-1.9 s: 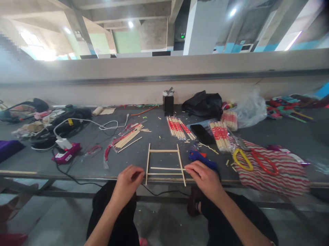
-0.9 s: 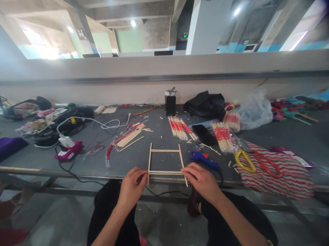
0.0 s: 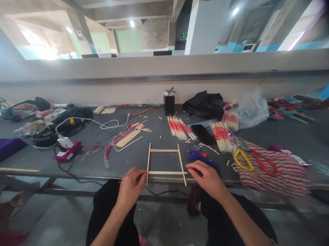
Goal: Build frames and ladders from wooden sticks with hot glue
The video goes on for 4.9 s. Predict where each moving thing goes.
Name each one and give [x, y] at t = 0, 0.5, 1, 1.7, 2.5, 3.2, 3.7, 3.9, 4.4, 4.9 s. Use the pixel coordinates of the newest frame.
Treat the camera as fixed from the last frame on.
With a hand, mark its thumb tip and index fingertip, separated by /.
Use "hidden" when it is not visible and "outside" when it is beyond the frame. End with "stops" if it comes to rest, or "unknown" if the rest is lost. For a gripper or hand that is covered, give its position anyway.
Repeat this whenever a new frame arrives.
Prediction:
right hand: [190, 169]/[185, 169] [186, 172]/[184, 173] [185, 170]/[182, 172] [184, 171]/[182, 171] [188, 173]/[184, 172] [185, 176]/[184, 174] stops

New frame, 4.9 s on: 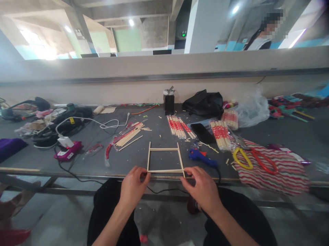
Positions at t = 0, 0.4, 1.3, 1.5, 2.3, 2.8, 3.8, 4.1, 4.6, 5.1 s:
wooden stick: [164, 149] [164, 149] [174, 149] [173, 149] [166, 149] [162, 149] [173, 138] [178, 140] [181, 141] [181, 141]
left hand: [148, 173]/[148, 175] [147, 169]/[147, 171] [171, 149]/[174, 146] [174, 149]/[181, 147] [176, 149]/[181, 151] [154, 151]/[156, 145] [152, 152]/[151, 147] [152, 152]/[153, 150] [163, 153]/[165, 152] [180, 173]/[179, 171]
right hand: [184, 176]/[184, 172] [184, 174]/[186, 168] [180, 157]/[183, 160] [180, 157]/[182, 160] [181, 157]/[181, 159] [179, 157]/[181, 160] [186, 141]/[185, 143] [189, 142]/[188, 143] [180, 151]/[183, 155] [188, 172]/[191, 172]

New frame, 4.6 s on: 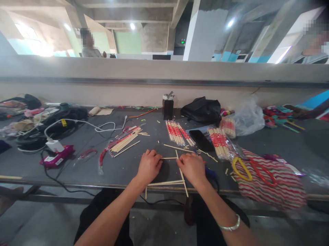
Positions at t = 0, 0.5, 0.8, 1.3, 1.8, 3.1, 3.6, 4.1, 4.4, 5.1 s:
left hand: [162, 161]/[163, 160] [179, 184]/[178, 181] [179, 183]/[181, 183] [179, 182]/[182, 182] [180, 170]/[183, 175] [180, 171]/[181, 176] [172, 155]/[175, 158] [174, 155]/[174, 158] stops
right hand: [179, 159]/[182, 163] [187, 183]/[190, 183] [186, 187]/[186, 184] [186, 184]/[185, 184] [187, 182]/[186, 182] [188, 180]/[187, 181] stops

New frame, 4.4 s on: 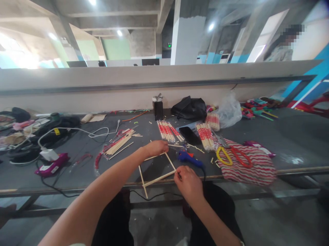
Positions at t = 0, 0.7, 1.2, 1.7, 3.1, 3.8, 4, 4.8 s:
left hand: [166, 151]/[165, 154] [165, 151]/[164, 154] [166, 152]/[165, 154] [165, 154]/[164, 155] [145, 163]/[143, 160] [142, 158]/[144, 159] [142, 158]/[144, 160] [143, 159]/[143, 153]
right hand: [179, 173]/[178, 175] [179, 172]/[179, 175] [180, 171]/[179, 175] [180, 171]/[179, 175] [170, 157]/[171, 159] stops

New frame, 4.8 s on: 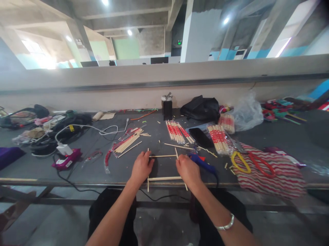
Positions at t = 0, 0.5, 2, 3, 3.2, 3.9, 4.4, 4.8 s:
wooden stick: [166, 178] [166, 178] [166, 162] [145, 149] [153, 152] [145, 152] [144, 159] [144, 161]
blue hot glue gun: [203, 162] [203, 162] [203, 162] [218, 158] [226, 160] [201, 153] [178, 151] [166, 150]
left hand: [151, 159]/[151, 153] [151, 162]/[150, 154] [157, 159]/[161, 158] [151, 150]/[148, 152] [157, 153]/[155, 155] [148, 153]/[145, 159] [150, 161]/[145, 166] [150, 163]/[144, 167]
right hand: [179, 159]/[179, 162] [183, 161]/[182, 159] [179, 172]/[178, 174] [215, 158]/[211, 154] [219, 154]/[215, 159] [192, 149]/[194, 160] [172, 149]/[175, 160] [159, 149]/[163, 158]

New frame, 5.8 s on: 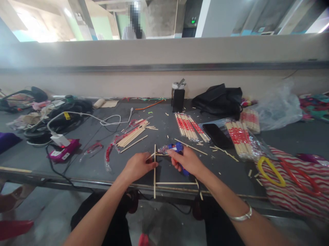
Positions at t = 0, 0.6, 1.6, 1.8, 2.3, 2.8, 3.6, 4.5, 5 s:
wooden stick: [149, 158] [149, 158] [149, 158] [149, 158] [145, 143] [163, 158] [156, 143] [186, 182] [186, 181]
blue hot glue gun: [177, 152] [177, 152] [177, 153] [178, 154] [213, 154] [214, 166] hidden [221, 158] [219, 158]
left hand: [157, 163]/[151, 166] [157, 163]/[150, 166] [157, 163]/[150, 166] [157, 163]/[149, 166] [147, 145]/[147, 153] [174, 161]/[175, 156] [159, 146]/[157, 150] [191, 185]/[186, 186] [189, 183]/[185, 185]
right hand: [167, 151]/[172, 161] [167, 151]/[173, 161] [167, 153]/[175, 164] [168, 153]/[174, 163] [205, 157]/[214, 150] [211, 160]/[210, 152] unknown

